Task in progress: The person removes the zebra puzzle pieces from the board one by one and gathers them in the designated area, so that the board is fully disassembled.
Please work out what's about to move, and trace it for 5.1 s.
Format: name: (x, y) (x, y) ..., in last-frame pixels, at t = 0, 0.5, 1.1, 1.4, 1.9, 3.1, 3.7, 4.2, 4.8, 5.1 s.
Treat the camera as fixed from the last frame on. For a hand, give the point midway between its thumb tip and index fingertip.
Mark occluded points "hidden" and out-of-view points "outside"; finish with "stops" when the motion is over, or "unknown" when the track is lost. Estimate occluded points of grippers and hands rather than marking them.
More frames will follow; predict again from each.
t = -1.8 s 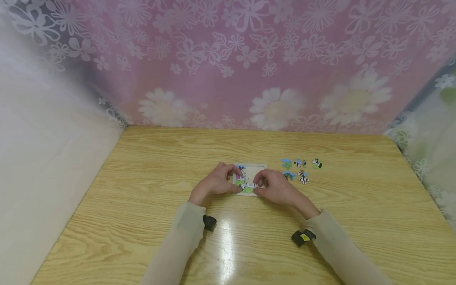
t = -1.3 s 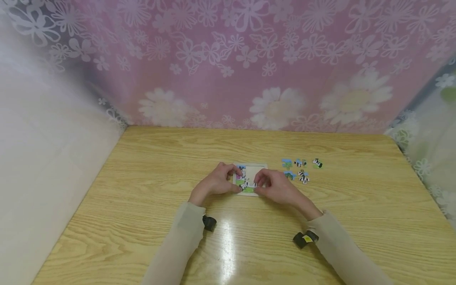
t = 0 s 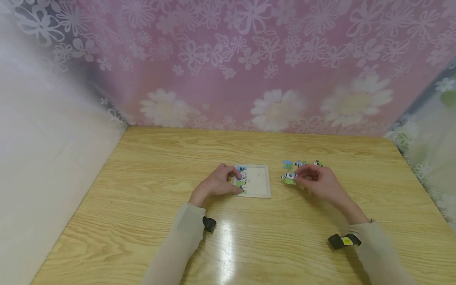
puzzle piece with zebra legs and grass: (289, 179) (310, 178) (320, 179) stops
left hand: (246, 185) (246, 185) (246, 186) (246, 186) (243, 176) (244, 172) stops
right hand: (298, 177) (320, 175) (328, 176) (327, 176) (323, 169) (264, 170) (253, 173) stops

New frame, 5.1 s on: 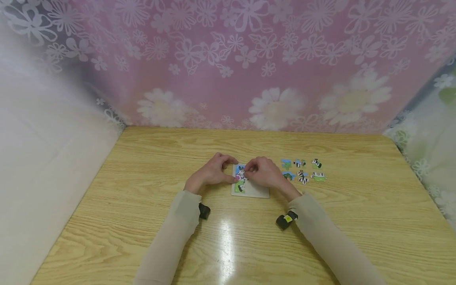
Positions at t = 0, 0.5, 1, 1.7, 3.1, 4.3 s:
blue puzzle piece with zebra ear: (240, 169) (240, 169) (240, 169) (245, 169) (289, 190) (291, 189)
right hand: (249, 173) (248, 172) (248, 171) (253, 171) (297, 192) (275, 176)

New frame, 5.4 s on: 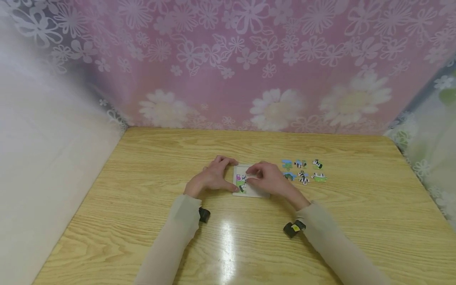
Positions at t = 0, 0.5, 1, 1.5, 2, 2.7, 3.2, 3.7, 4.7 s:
puzzle piece with pink zebra muzzle: (241, 179) (241, 178) (241, 178) (241, 178) (244, 175) (264, 175) (287, 180) (305, 188) (305, 190)
right hand: (251, 177) (250, 178) (251, 177) (251, 176) (254, 174) (274, 174) (296, 179) (315, 186) (315, 186)

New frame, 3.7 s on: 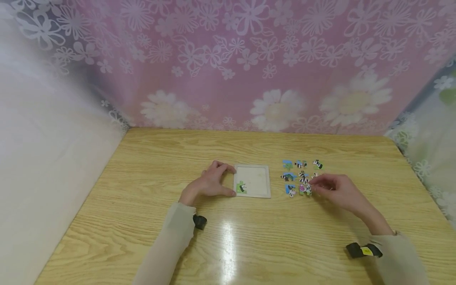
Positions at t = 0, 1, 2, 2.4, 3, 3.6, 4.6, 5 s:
right hand: (315, 186) (316, 186) (287, 181) (273, 180) (256, 182) (251, 187) (251, 186) (255, 183)

